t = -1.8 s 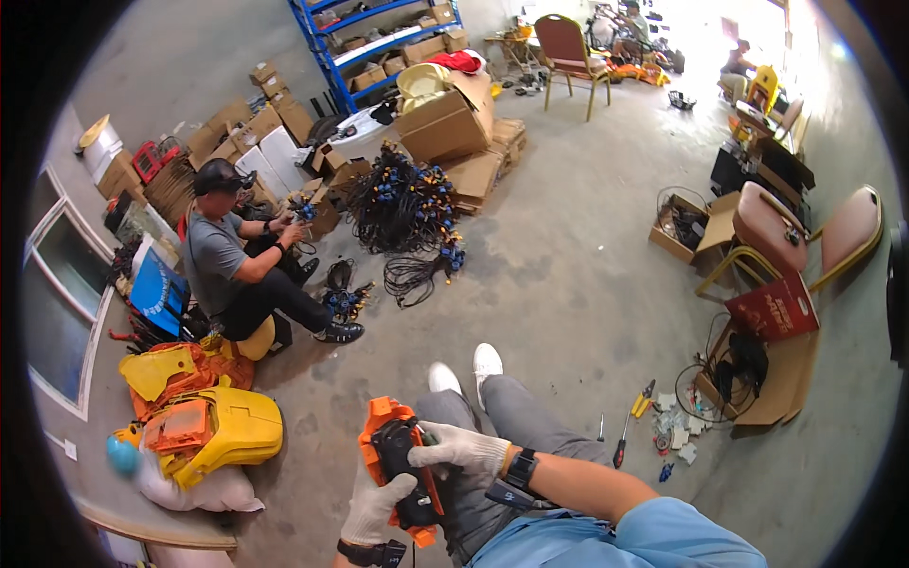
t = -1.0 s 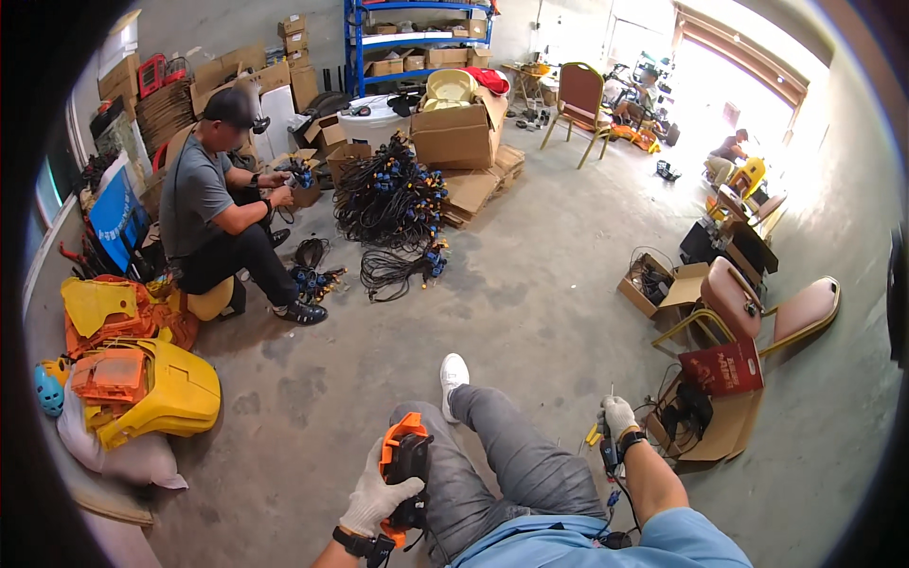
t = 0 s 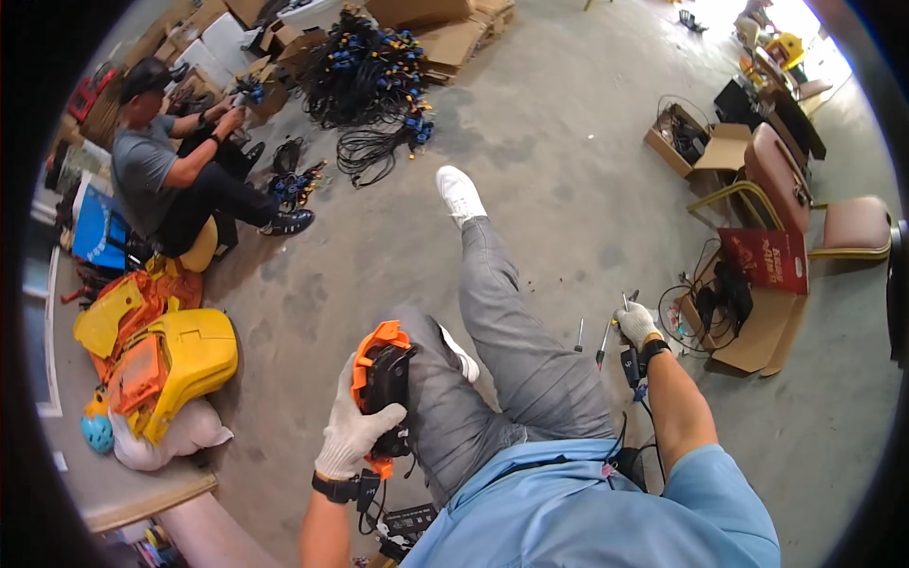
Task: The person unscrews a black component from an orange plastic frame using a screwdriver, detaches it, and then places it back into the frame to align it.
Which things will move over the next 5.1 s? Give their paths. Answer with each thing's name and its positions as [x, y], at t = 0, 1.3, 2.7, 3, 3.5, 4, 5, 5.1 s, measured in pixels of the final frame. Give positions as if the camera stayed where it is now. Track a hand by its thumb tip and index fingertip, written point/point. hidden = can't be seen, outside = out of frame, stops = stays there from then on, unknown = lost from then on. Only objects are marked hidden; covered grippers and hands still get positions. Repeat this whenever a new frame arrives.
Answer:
orange plastic frame with black component: [384, 386] [367, 396] [368, 391] [369, 387] [366, 397] [389, 368] [394, 375] [395, 375]
green-handled screwdriver: [626, 308] [573, 291] [568, 311] [570, 313] [569, 312] [592, 293] [421, 320] [420, 322]
left hand: [407, 412]/[366, 356] [401, 420]/[358, 390] [402, 417]/[362, 385] [404, 407]/[360, 382] [397, 424]/[357, 389] [409, 396]/[363, 355] [411, 395]/[372, 349] [414, 395]/[375, 351]
right hand: [617, 310]/[616, 318] [567, 294]/[570, 297] [561, 317]/[567, 314] [562, 319]/[567, 316] [561, 318]/[567, 318] [582, 301]/[585, 302] [410, 351]/[406, 335] [409, 352]/[405, 336]

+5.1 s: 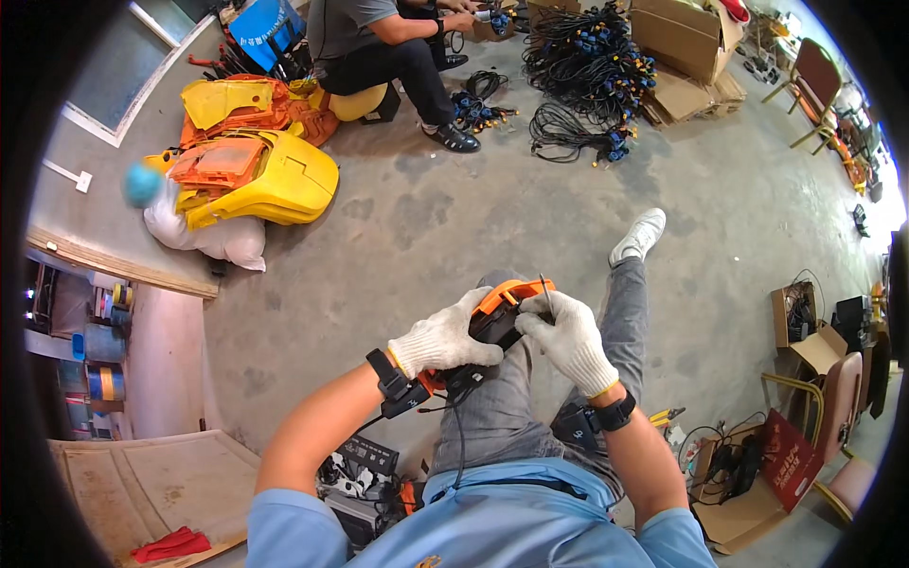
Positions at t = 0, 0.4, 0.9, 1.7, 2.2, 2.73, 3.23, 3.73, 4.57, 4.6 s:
orange plastic frame with black component: [490, 329] [492, 327] [489, 327] [489, 324] [486, 318] [468, 323] [482, 321] stops
green-handled screwdriver: [550, 304] [551, 296] [544, 304] [530, 309] [517, 310] [501, 313] [526, 316] stops
left hand: [498, 358]/[483, 296] [498, 356]/[487, 293] [496, 356]/[480, 286] [497, 357]/[474, 284] [496, 356]/[480, 283] [483, 357]/[464, 287] stops
right hand: [523, 320]/[527, 305] [524, 318]/[528, 308] [519, 318]/[528, 311] [515, 313]/[524, 306] [512, 312]/[519, 311] [495, 320]/[504, 312] [513, 317]/[520, 304] stops

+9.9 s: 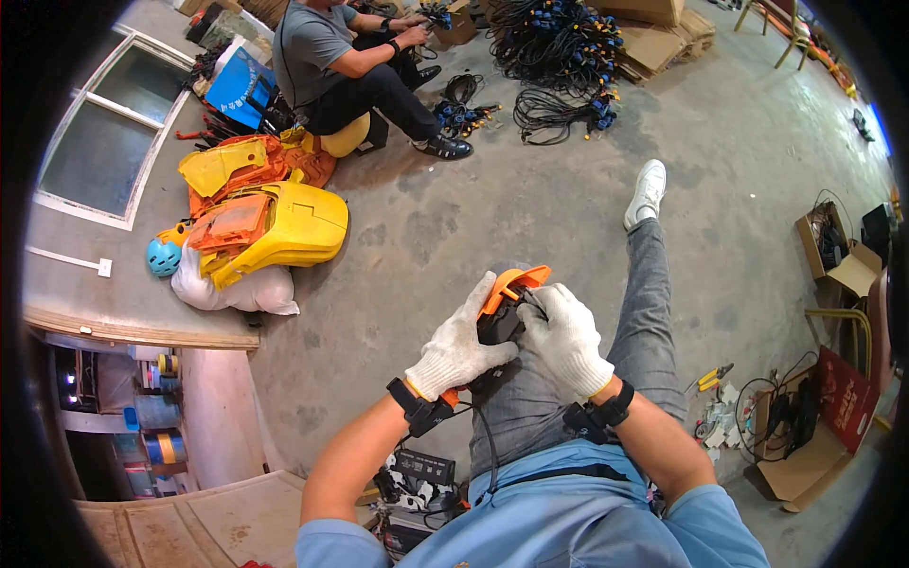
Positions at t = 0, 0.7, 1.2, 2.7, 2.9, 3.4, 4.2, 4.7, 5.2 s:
green-handled screwdriver: [537, 307] [533, 309] [533, 309] [527, 316] [519, 313] [524, 310] [522, 314] [528, 315] [505, 316]
right hand: [523, 310]/[530, 298] [520, 316]/[527, 305] [522, 318]/[532, 305] [517, 318]/[525, 308] [515, 321]/[523, 308] [517, 323]/[527, 308] [517, 323]/[527, 310] [520, 322]/[528, 309] [504, 325]/[517, 319]

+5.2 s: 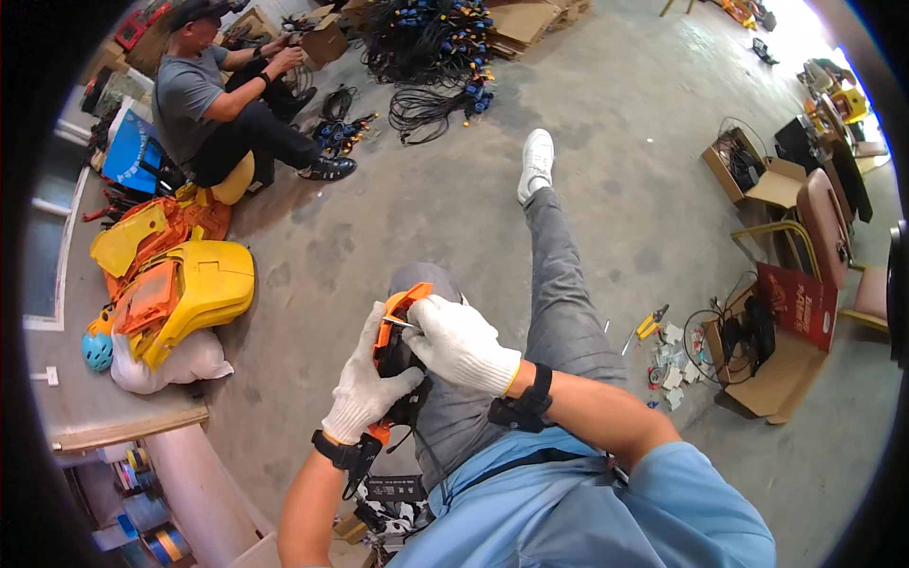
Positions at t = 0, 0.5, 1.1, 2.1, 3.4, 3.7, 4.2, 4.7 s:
orange plastic frame with black component: [396, 351] [409, 341] stops
green-handled screwdriver: [409, 327] [536, 277] [514, 304] [470, 345] [474, 336] [479, 332] [477, 330] [471, 335]
right hand: [410, 336]/[422, 327] [517, 251]/[508, 247] [511, 336]/[504, 291] [488, 359]/[471, 329] [497, 357]/[491, 327] [503, 340]/[501, 316] [509, 339]/[507, 312] [496, 348]/[489, 339]

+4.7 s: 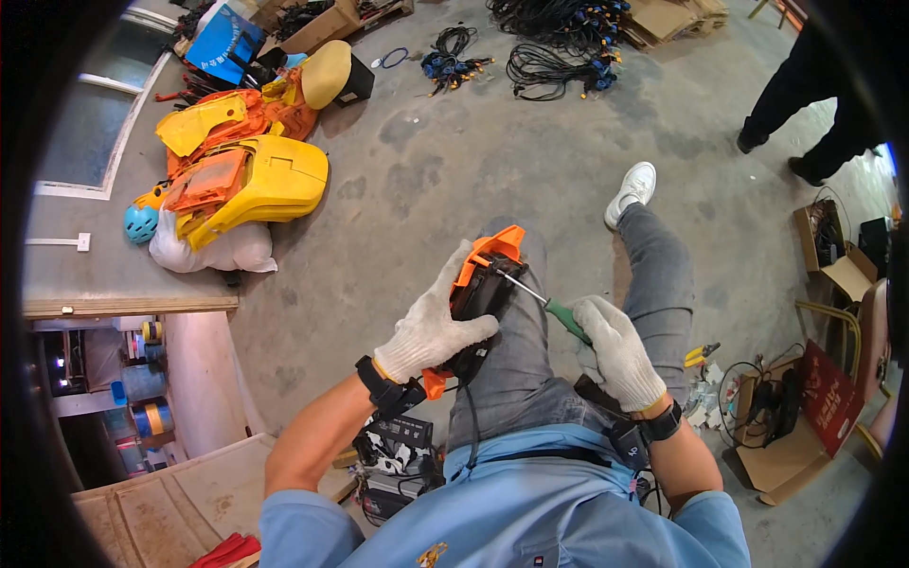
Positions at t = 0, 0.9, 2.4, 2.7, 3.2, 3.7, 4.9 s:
right hand: [571, 327]/[565, 315] [568, 321]/[564, 306] [564, 323]/[564, 294] [566, 319]/[563, 301] [564, 329]/[566, 296] [565, 331]/[565, 301] [560, 316]/[548, 300]

